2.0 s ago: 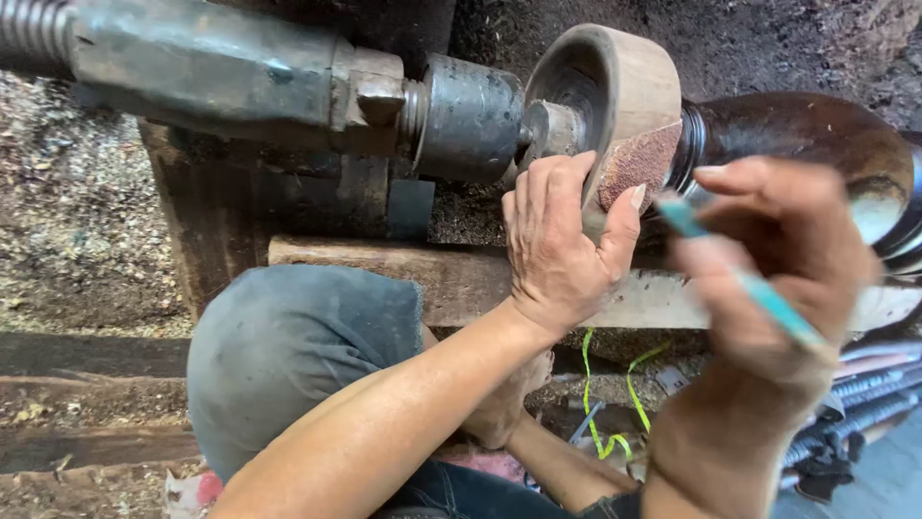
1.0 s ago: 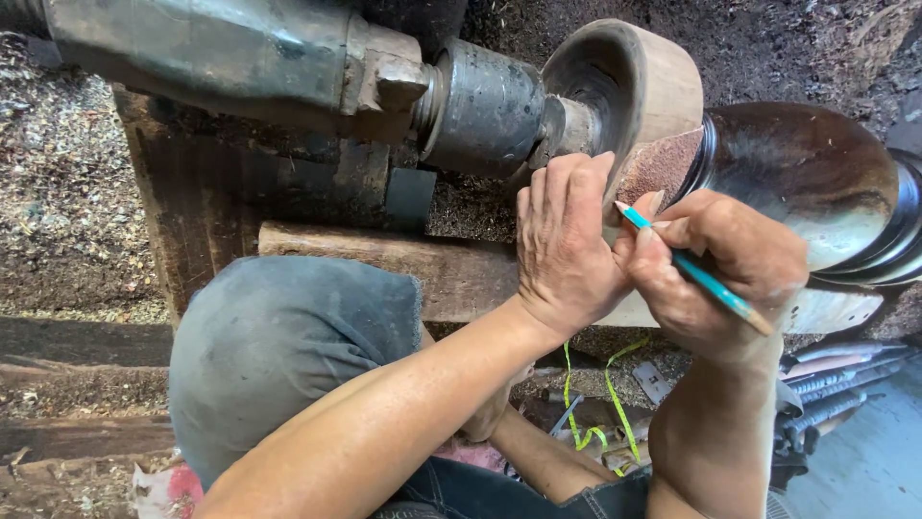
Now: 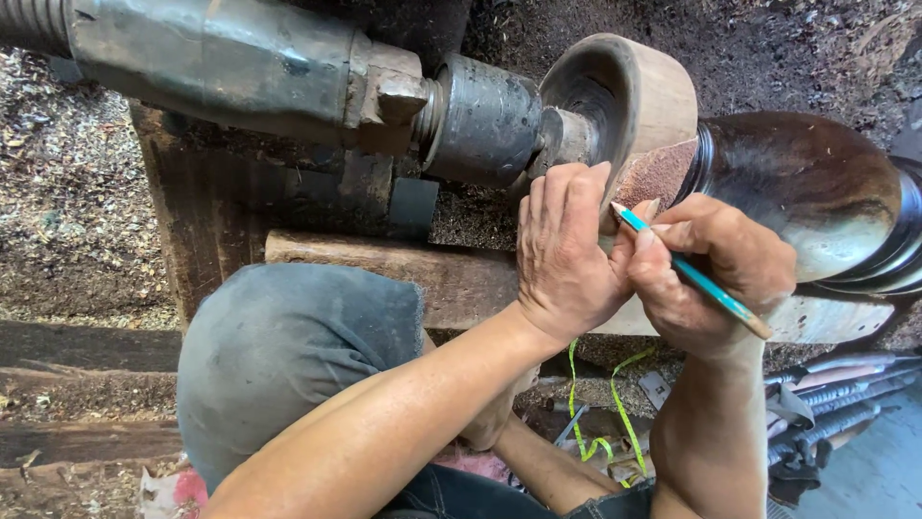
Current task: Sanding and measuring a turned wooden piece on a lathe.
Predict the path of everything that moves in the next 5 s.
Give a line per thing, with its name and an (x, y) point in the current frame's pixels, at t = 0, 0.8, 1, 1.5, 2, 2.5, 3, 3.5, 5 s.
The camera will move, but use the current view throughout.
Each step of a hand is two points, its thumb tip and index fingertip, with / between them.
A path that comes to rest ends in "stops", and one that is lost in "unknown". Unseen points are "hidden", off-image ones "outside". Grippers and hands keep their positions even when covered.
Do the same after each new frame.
teal pencil: (690, 270) (741, 217) (753, 201) (740, 213) (773, 188) (785, 183) (880, 180) (709, 65) (770, 179)
leaf-shaped piece of reddish sandpaper: (655, 174) (651, 192) (650, 191) (648, 191) (655, 190) (649, 196) (652, 193) (602, 1) (680, 129)
dark turned wooden vase with pale rim: (795, 195) (795, 195) (795, 195) (795, 195) (795, 195) (795, 195) (795, 195) (852, 219) (859, 189)
left hand: (650, 213)/(603, 161) (651, 215)/(614, 172) (649, 216)/(615, 173) (649, 215)/(613, 173) (652, 218)/(618, 179) (646, 222)/(613, 181) (639, 222)/(612, 189) (577, 13)/(560, 38) (657, 151)/(658, 128)
right hand: (639, 234)/(663, 238) (679, 183)/(701, 207) (684, 168)/(710, 198) (680, 174)/(710, 205) (716, 147)/(732, 183) (726, 154)/(742, 186) (888, 121)/(867, 100) (667, 36)/(652, 38) (673, 160)/(762, 141)

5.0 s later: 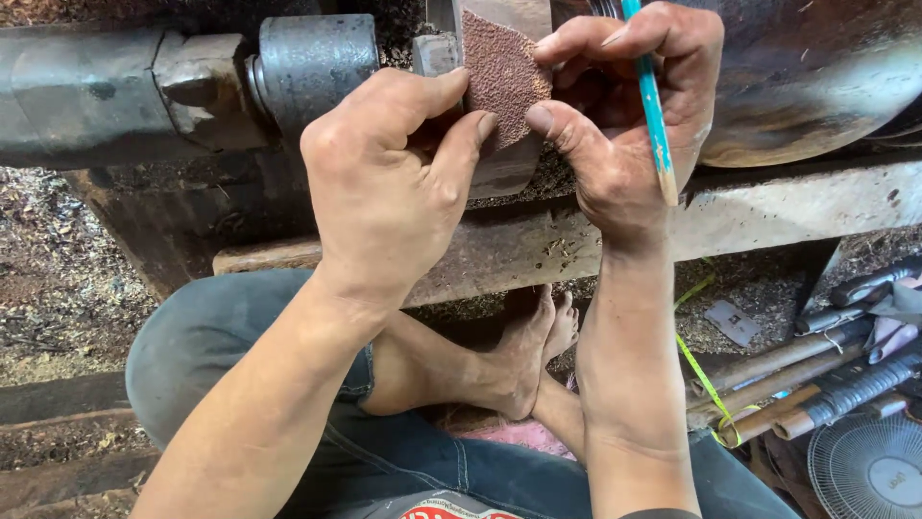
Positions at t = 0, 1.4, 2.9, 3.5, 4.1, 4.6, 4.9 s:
teal pencil: (650, 98) (646, 91) (553, 242) (561, 243) (720, 121) (588, 35) (581, 34)
leaf-shaped piece of reddish sandpaper: (503, 75) (510, 82) (511, 102) (507, 105) (518, 106) (503, 112) (501, 109)
left hand: (481, 112)/(466, 85) (482, 124)/(494, 67) (492, 139)/(499, 78) (492, 140)/(494, 84) (499, 143)/(504, 82) (484, 152)/(492, 97) (485, 150)/(490, 92)
right hand: (523, 111)/(623, 52) (552, 103)/(610, 66) (541, 187)/(556, 207) (534, 197)/(549, 216) (673, 60)/(680, 81) (506, 26)/(542, 52) (495, 30)/(535, 54)

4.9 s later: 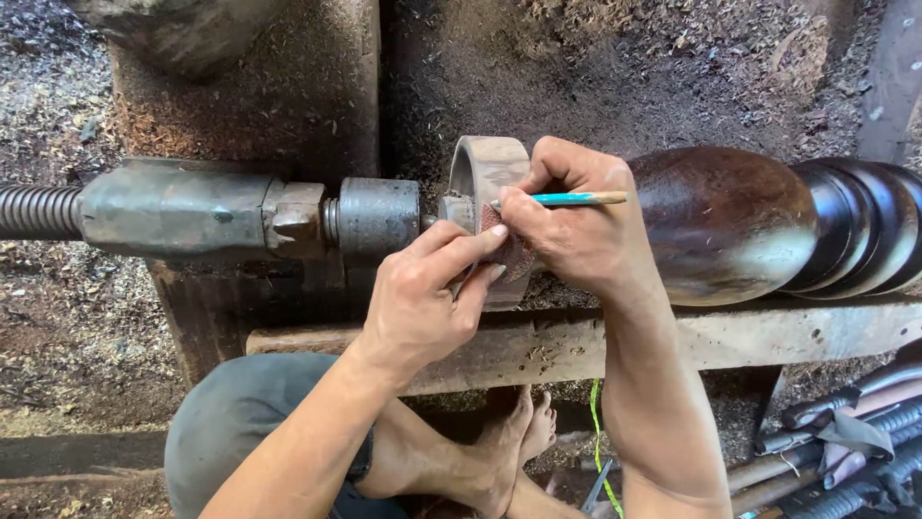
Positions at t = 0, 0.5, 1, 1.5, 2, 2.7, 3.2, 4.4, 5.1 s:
teal pencil: (562, 199) (557, 200) (553, 202) (585, 248) (585, 247) (578, 237) (536, 201) (536, 179) (631, 255)
leaf-shaped piece of reddish sandpaper: (507, 242) (507, 242) (503, 243) (505, 241) (504, 241) (500, 239) (491, 247) (417, 160) (527, 202)
dark turned wooden vase with pale rim: (716, 225) (716, 225) (716, 225) (716, 225) (716, 225) (716, 225) (716, 225) (692, 216) (706, 183)
left hand: (495, 269)/(501, 231) (499, 270)/(502, 229) (497, 270)/(499, 233) (492, 266)/(500, 227) (492, 266)/(500, 225) (489, 265)/(498, 225) (493, 267)/(494, 239) (389, 150)/(386, 154) (523, 207)/(506, 174)
right hand: (505, 192)/(531, 207) (505, 194)/(528, 204) (500, 199)/(532, 208) (532, 231)/(567, 247) (530, 224)/(570, 239) (528, 221)/(564, 235) (490, 194)/(520, 199) (506, 145)/(492, 139) (540, 228)/(594, 208)

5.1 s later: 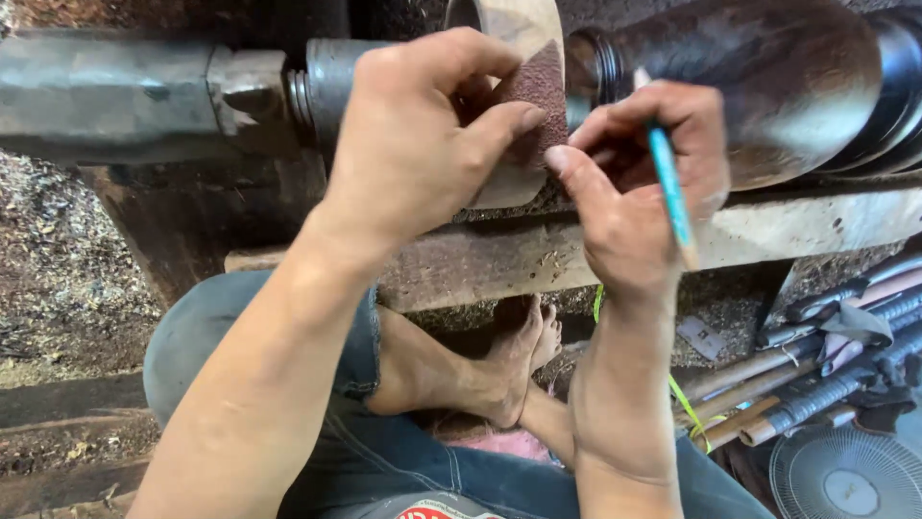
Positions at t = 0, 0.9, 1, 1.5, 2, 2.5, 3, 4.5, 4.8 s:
teal pencil: (667, 170) (622, 209) (620, 209) (609, 221) (596, 225) (611, 229) (560, 219) (539, 215) (548, 189)
leaf-shaped piece of reddish sandpaper: (539, 104) (537, 101) (537, 100) (533, 105) (536, 111) (517, 126) (523, 142) (518, 134) (515, 141)
left hand: (536, 109)/(514, 61) (535, 111)/(527, 65) (535, 111)/(527, 65) (538, 115)/(519, 32) (524, 112)/(468, 44) (527, 148)/(482, 111) (526, 179)/(477, 118) (507, 173)/(469, 113) (525, 186)/(472, 123)
right hand: (553, 141)/(624, 110) (543, 150)/(606, 159) (541, 151)/(603, 160) (540, 163)/(606, 173) (545, 166)/(599, 171) (575, 176)/(608, 177) (489, 184)/(516, 196) (475, 189)/(517, 196) (480, 155)/(522, 179)

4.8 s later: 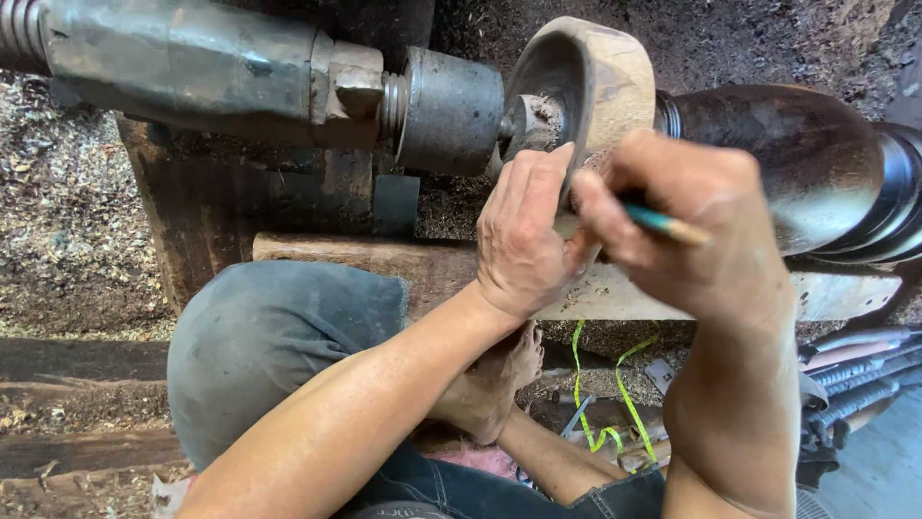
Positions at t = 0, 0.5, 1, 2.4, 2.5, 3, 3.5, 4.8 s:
teal pencil: (645, 218) (669, 184) (667, 191) (718, 156) (690, 165) (819, 98) (648, 56) (724, 153)
leaf-shaped piece of reddish sandpaper: (602, 166) (586, 184) (584, 186) (595, 181) (592, 180) (532, 105) (569, 63) (622, 129)
dark turned wooden vase with pale rim: (781, 164) (781, 164) (781, 164) (781, 164) (781, 164) (781, 164) (787, 187) (782, 166)
left hand: (599, 210)/(565, 142) (606, 200)/(569, 142) (601, 200)/(568, 142) (598, 204)/(564, 156) (598, 200)/(565, 152) (530, 138)/(526, 148) (578, 77)/(585, 19) (613, 151)/(605, 114)
right hand: (583, 174)/(620, 204) (602, 140)/(638, 170) (596, 146)/(639, 172) (656, 112)/(687, 148) (631, 113)/(664, 160) (848, 22)/(748, 57) (622, 28)/(595, 28) (637, 150)/(709, 122)

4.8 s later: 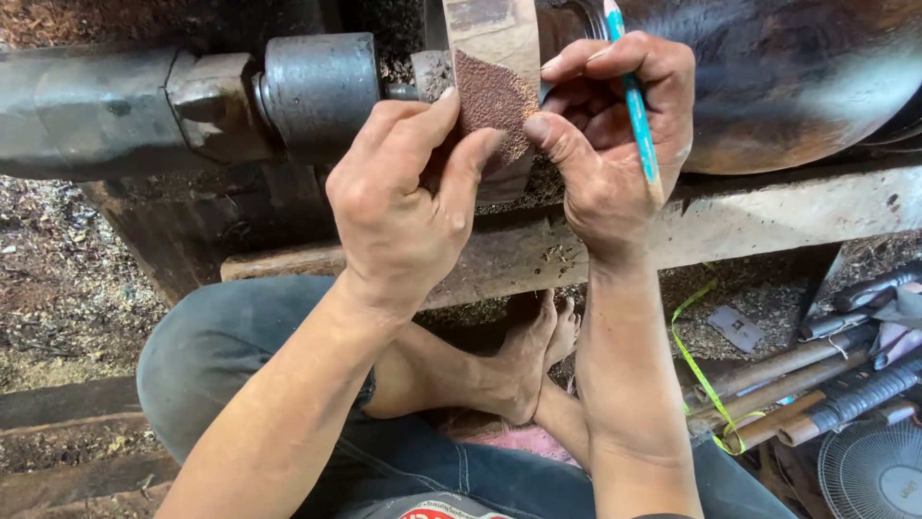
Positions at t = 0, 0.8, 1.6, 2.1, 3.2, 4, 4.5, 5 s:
teal pencil: (634, 98) (631, 110) (627, 139) (724, 220) (565, 59) (728, 315) (554, 315) (555, 310)
leaf-shaped piece of reddish sandpaper: (496, 101) (485, 102) (498, 120) (303, 37) (355, 35) (162, 277) stops
dark turned wooden vase with pale rim: (778, 72) (778, 72) (778, 72) (778, 72) (804, 126) (804, 152) (729, 143) (709, 141)
left hand: (490, 129)/(458, 91) (483, 132)/(457, 92) (489, 158)/(489, 111) (353, 56)/(287, 9) (368, 77)/(366, 76) outside (520, 46)/(529, 22) (500, 56)/(526, 63)
right hand: (528, 118)/(607, 64) (526, 119)/(610, 68) (530, 145)/(608, 113) (732, 198)/(737, 168) (439, 102)/outside (776, 352)/(744, 230) (527, 258)/(554, 271) (525, 252)/(544, 272)

